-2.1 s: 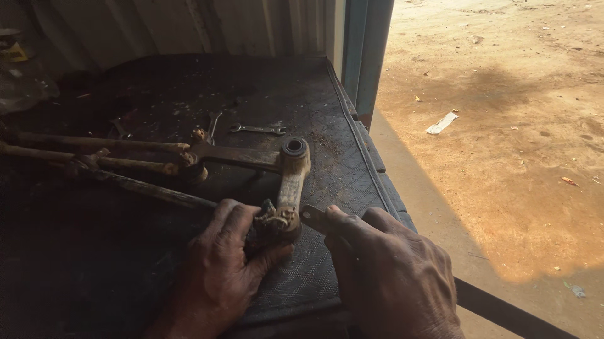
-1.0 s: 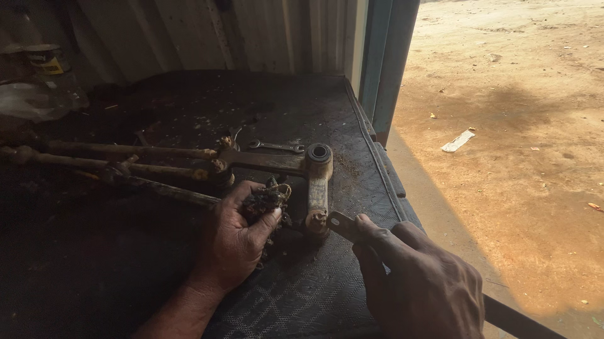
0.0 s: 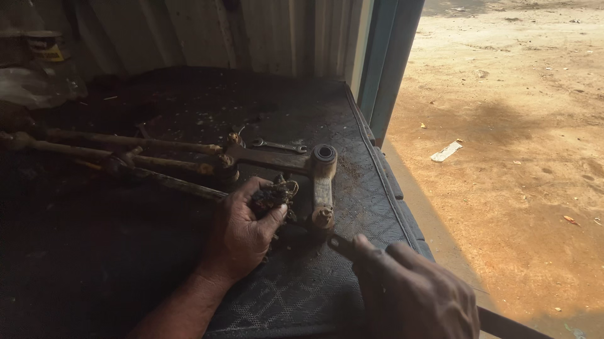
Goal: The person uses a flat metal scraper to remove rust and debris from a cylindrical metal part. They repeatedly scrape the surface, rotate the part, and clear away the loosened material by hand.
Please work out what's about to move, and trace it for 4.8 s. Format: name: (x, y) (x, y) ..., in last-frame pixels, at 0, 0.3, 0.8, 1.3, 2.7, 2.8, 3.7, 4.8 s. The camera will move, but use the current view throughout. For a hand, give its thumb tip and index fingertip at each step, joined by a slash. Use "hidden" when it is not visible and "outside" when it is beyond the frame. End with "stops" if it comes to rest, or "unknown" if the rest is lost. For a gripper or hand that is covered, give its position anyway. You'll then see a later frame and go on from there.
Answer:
flat metal scraper blade: (467, 313) (440, 278) (428, 270) (431, 278) (441, 281) (438, 277) (442, 270) (352, 190)
dirty cotton waste rag: (272, 198) (274, 196) (277, 193) (267, 192) (257, 188) (257, 188) (254, 189) (207, 224)
left hand: (283, 207)/(281, 204) (287, 205)/(283, 200) (287, 201)/(284, 196) (281, 201)/(278, 198) (271, 197)/(268, 192) (269, 196)/(266, 187) (270, 197)/(272, 190) (225, 214)/(192, 160)
right hand: (356, 267)/(350, 237) (389, 255)/(382, 239) (357, 243)/(348, 232) (358, 242)/(349, 231) (348, 237)/(343, 231) (350, 236)/(347, 229) (353, 230)/(354, 234) (334, 86)/(324, 79)

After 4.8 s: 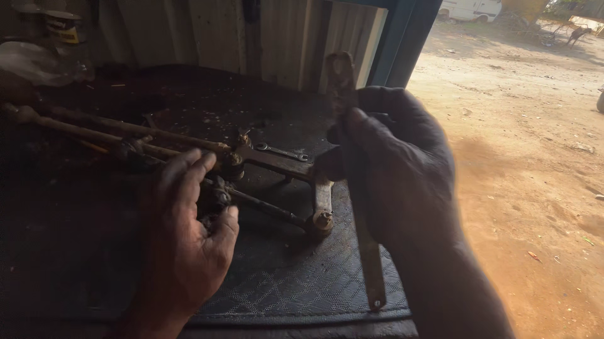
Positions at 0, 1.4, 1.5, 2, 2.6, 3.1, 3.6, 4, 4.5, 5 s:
flat metal scraper blade: (359, 193) (240, 281) (242, 277) (196, 251) (198, 217) (252, 271) (276, 298) (258, 292) (282, 289) (279, 309)
left hand: (236, 206)/(213, 152) (306, 224)/(306, 197) (311, 222)/(316, 197) (300, 218)/(321, 201) (288, 209)/(305, 204) (297, 232)/(295, 206) (300, 237)/(295, 209) (288, 235)/(285, 202) (311, 225)/(311, 210) (303, 252)/(295, 232)
right hand: (356, 104)/(346, 97) (336, 169)/(354, 149) (336, 172)/(353, 153) (336, 166)/(351, 152) (340, 171)/(350, 151) stops

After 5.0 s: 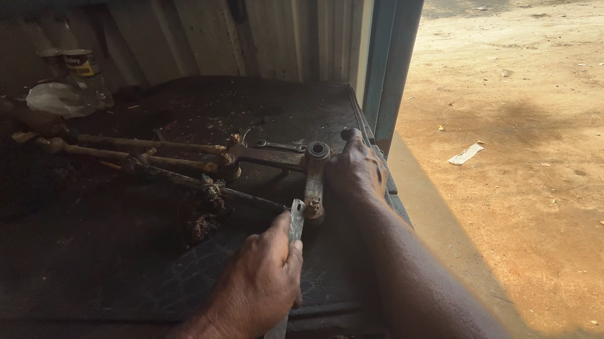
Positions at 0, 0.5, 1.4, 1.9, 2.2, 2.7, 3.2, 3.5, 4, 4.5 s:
flat metal scraper blade: (283, 301) (286, 251) (432, 255) (420, 255) (430, 248) (398, 238) (413, 235) (416, 235) (439, 226) (392, 285)
rusty metal steering linkage with rods: (272, 158) (212, 154) (280, 160) stops
left hand: (301, 243)/(297, 224) (270, 182)/(278, 172) (315, 156)/(316, 158) (313, 157)/(315, 158) stops
right hand: (336, 158)/(349, 135) (339, 162)/(320, 154) (383, 249)/(362, 224) (369, 243)/(358, 221) (367, 240)/(358, 222) (365, 236)/(351, 230) (370, 239)/(355, 226) (374, 238)/(363, 231) (357, 260)/(357, 244) (370, 240)/(391, 224)

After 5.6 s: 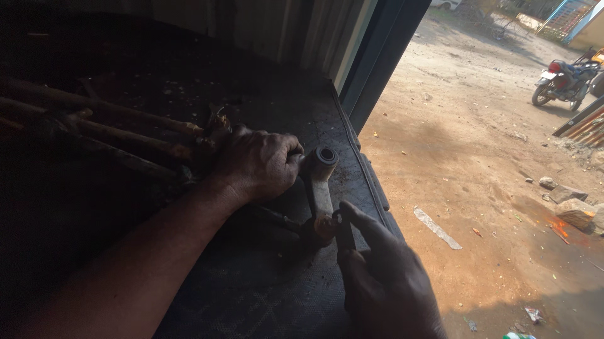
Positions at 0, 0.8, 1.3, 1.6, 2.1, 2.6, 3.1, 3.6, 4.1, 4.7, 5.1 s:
flat metal scraper blade: (357, 287) (442, 239) (425, 242) (402, 207) (399, 207) (401, 216) (401, 213) (400, 219) (391, 267) (363, 298) (364, 284)
right hand: (346, 245)/(348, 203) (380, 223)/(368, 202) (372, 227)/(364, 215) (345, 215)/(328, 208) (348, 216)/(332, 201) (353, 218)/(338, 206) (350, 218)/(336, 205) (349, 219)/(332, 204) (353, 243)/(349, 216) (347, 264)/(354, 239) (344, 251)/(350, 238)

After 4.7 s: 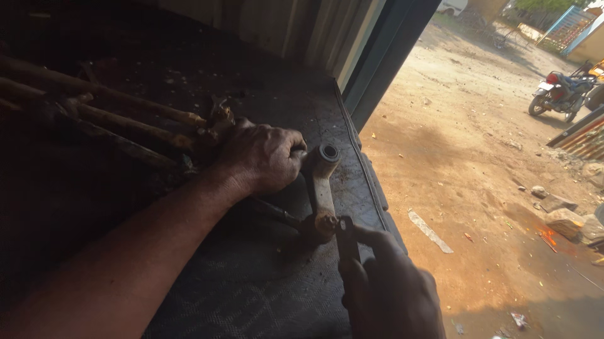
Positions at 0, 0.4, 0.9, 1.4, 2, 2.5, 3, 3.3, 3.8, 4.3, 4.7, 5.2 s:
flat metal scraper blade: (359, 297) (361, 283) (342, 301) (441, 293) (423, 238) (435, 241) (423, 235) (424, 243) (420, 276) (415, 294) (435, 305) (428, 268)
right hand: (345, 262)/(352, 238) (342, 249)/(348, 236) (336, 269)/(349, 248) (385, 268)/(377, 239) (356, 244)/(348, 229) (356, 244)/(345, 236) (353, 247)/(351, 242) (353, 249)/(348, 242) (348, 252)/(346, 244) (348, 253)/(346, 246) (363, 265)/(370, 263) (373, 231)/(364, 222)

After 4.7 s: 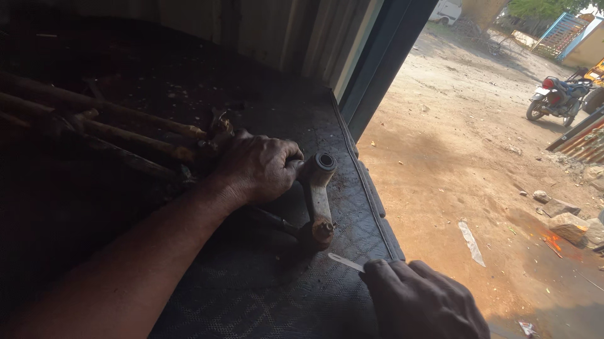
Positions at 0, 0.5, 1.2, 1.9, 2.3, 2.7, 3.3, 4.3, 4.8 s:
flat metal scraper blade: (434, 309) (425, 272) (425, 272) (418, 271) (433, 302) (431, 299) (421, 293) stops
dirty cotton waste rag: (170, 186) (170, 186) (170, 186) (170, 186) (170, 186) (170, 186) (177, 199) (304, 312) (295, 291)
rusty metal steering linkage with rods: (261, 156) (261, 155) (261, 156) (261, 156) (261, 155) (260, 155) (275, 164) stops
left hand: (303, 163)/(300, 158) (302, 166)/(296, 162) (300, 164)/(296, 159) (301, 165)/(296, 160) (300, 165)/(297, 159) (300, 166)/(296, 160) (208, 207)/(194, 179) (307, 280)/(315, 274) (282, 264)/(295, 249)
right hand: (362, 271)/(368, 269) (370, 236)/(361, 228) (340, 231)/(342, 227) (339, 224)/(344, 220) (342, 243)/(345, 237) (351, 230)/(355, 240) (376, 219)/(372, 226) (366, 210)/(366, 224) (363, 208)/(363, 225)

